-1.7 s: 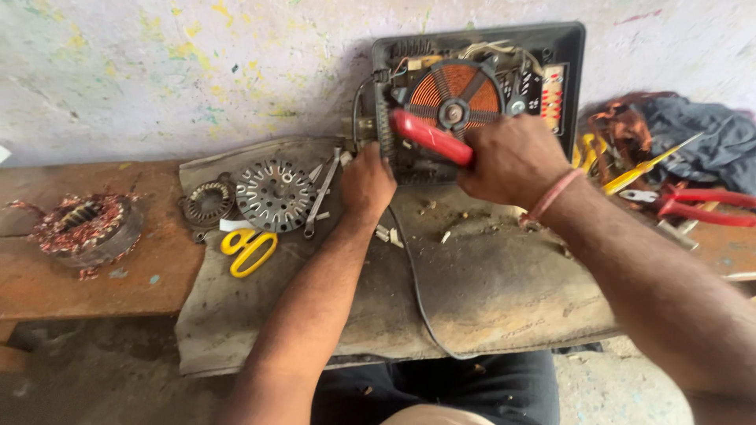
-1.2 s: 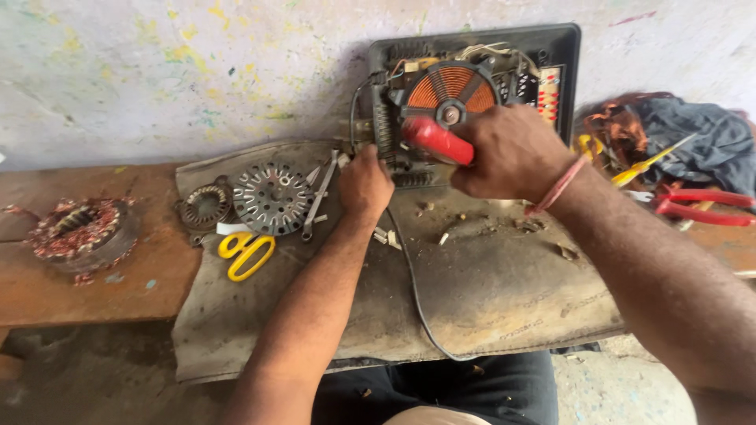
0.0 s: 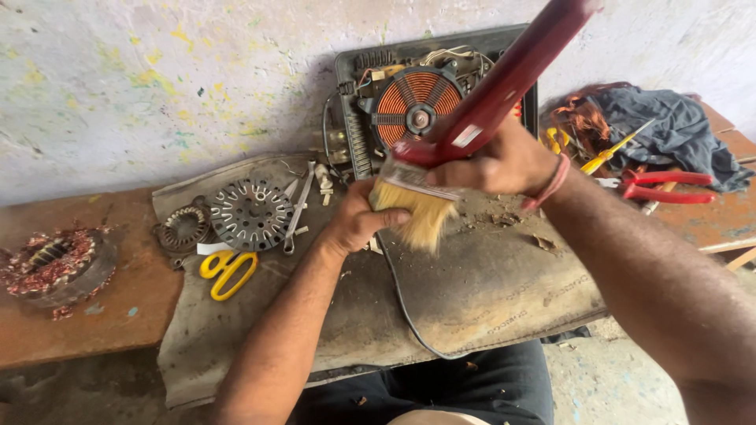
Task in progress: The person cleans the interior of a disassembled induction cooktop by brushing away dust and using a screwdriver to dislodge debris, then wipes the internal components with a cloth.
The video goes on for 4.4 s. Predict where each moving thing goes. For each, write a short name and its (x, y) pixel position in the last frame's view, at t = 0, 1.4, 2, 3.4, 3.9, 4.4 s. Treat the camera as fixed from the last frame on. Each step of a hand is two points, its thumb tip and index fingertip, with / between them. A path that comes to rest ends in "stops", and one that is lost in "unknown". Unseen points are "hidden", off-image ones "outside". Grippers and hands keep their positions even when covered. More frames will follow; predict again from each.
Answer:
red-handled paintbrush: (439, 148) (482, 166) (475, 178) (466, 181) (597, 100) (522, 83)
left hand: (407, 217)/(415, 183) (375, 194)/(368, 178) (376, 195)/(368, 183) (392, 184)/(405, 162) (369, 160)/(361, 142) (364, 183)/(352, 170)
right hand: (437, 180)/(415, 158) (502, 166)/(498, 159) (490, 180)/(495, 171) (442, 204)/(439, 180) (548, 92)/(558, 94) (506, 103)/(512, 78)

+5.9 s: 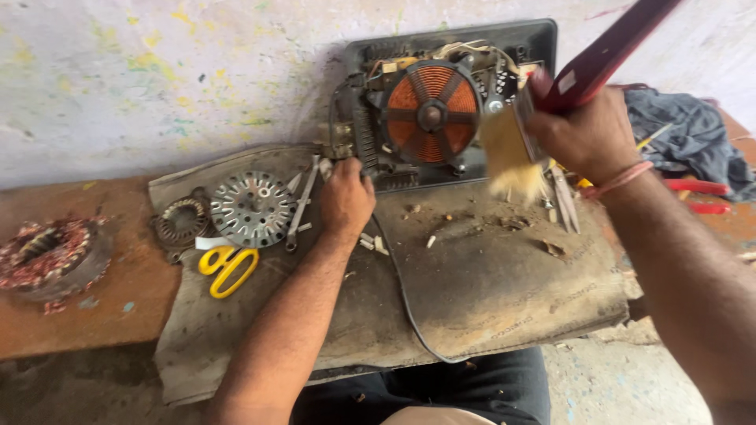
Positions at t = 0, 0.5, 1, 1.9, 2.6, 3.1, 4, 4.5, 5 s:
red-handled paintbrush: (558, 99) (559, 75) (522, 70) (523, 60) (518, 29) (533, 27) (594, 150) (637, 72) (539, 58)
left hand: (367, 179)/(357, 168) (367, 179)/(358, 169) (366, 178)/(357, 169) (369, 176)/(360, 168) (367, 179)/(359, 171) (368, 180)/(359, 170) (432, 186)/(415, 150) (369, 153)/(362, 142) (367, 169)/(357, 162)
right hand: (533, 113)/(536, 111) (529, 91)/(534, 90) (510, 77)/(515, 79) (506, 70)/(513, 66) (500, 44)/(512, 53) (508, 39)/(521, 52) (550, 178)/(555, 172) (594, 80)/(598, 79) (512, 65)/(522, 63)

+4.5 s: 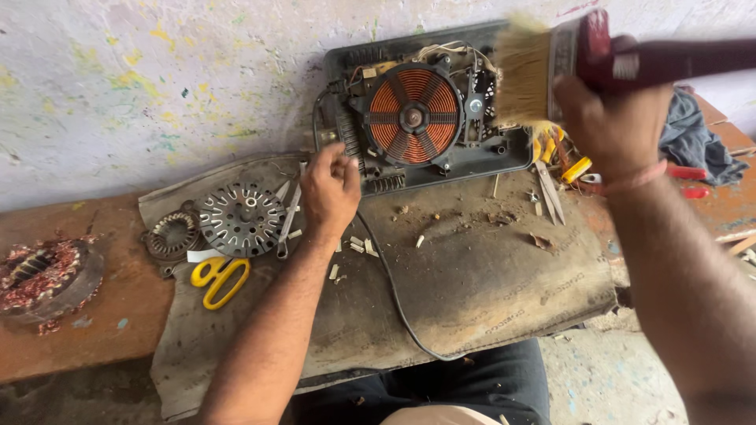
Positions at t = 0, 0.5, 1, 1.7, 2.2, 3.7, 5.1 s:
red-handled paintbrush: (608, 65) (515, 55) (505, 43) (500, 26) (507, 27) (637, 19) (671, 145)
left hand: (352, 158)/(345, 148) (353, 174)/(342, 167) (354, 175)/(343, 167) (353, 176)/(342, 169) stops
right hand: (567, 76)/(571, 74) (488, 64)/(498, 61) (483, 50)/(495, 56) (487, 28)/(502, 35) (481, 36)/(488, 29) (594, 37)/(614, 21) (595, 167)/(576, 150)

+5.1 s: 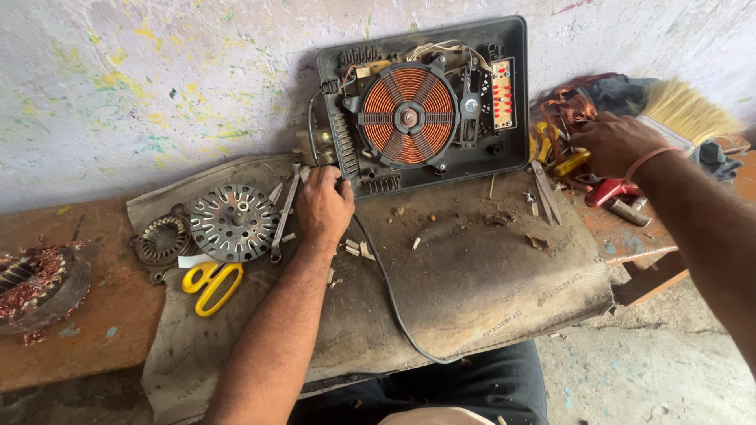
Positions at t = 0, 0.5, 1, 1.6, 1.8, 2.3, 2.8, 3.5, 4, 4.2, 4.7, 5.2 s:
yellow screwdriver: (574, 162) (584, 122) (514, 201) (534, 167) (524, 158) (517, 160) (523, 162) (532, 164) (536, 156) (540, 154) (537, 149) (548, 143)
left hand: (346, 183)/(336, 175) (347, 177)/(337, 169) (429, 213)/(434, 204) (346, 170)/(336, 172) (343, 176)/(332, 172) (341, 178)/(333, 173) (359, 167)/(352, 157) (457, 99)/(450, 78) (450, 95)/(438, 81) stops
right hand: (587, 164)/(567, 148) (587, 127)/(579, 118) (492, 209)/(503, 192) (488, 150)/(488, 146) (483, 148)/(484, 141) (481, 148)/(483, 141) (483, 145)/(486, 139) (486, 150)/(490, 142) (482, 143)/(487, 135) (482, 139)/(486, 132) (481, 141)/(481, 133) (484, 136)/(487, 127)

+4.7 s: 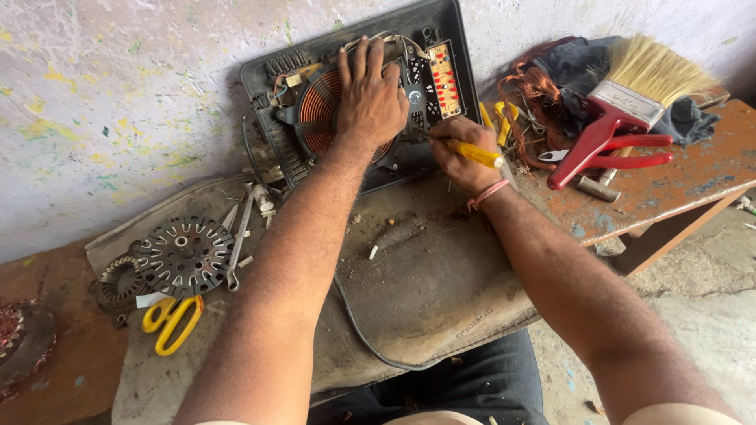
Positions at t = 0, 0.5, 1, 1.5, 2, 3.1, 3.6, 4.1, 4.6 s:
yellow screwdriver: (467, 150) (474, 143) (471, 144) (464, 143) (459, 154) (444, 163) (456, 154) (444, 166) (471, 151)
right hand: (432, 138)/(431, 130) (434, 133)/(435, 123) (431, 135)/(431, 127) (433, 139)/(429, 131) (430, 138)/(425, 130) (429, 145)/(421, 136) (429, 137)/(423, 129) (428, 146)/(417, 137) (431, 134)/(428, 128)

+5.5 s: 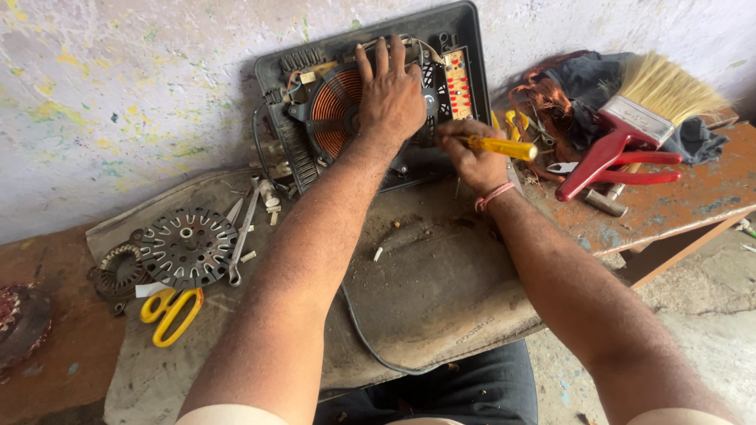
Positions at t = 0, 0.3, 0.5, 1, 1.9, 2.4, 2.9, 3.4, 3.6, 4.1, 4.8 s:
yellow screwdriver: (491, 145) (494, 139) (495, 144) (500, 142) (488, 164) (490, 150) (470, 157) (488, 153) (488, 142) (482, 144) (474, 149)
left hand: (410, 89)/(405, 81) (408, 89)/(404, 84) (409, 89)/(404, 83) (407, 89)/(405, 83) (414, 86)/(402, 81) (415, 96)/(396, 106) (425, 91)/(411, 72) (416, 93)/(406, 97) stops

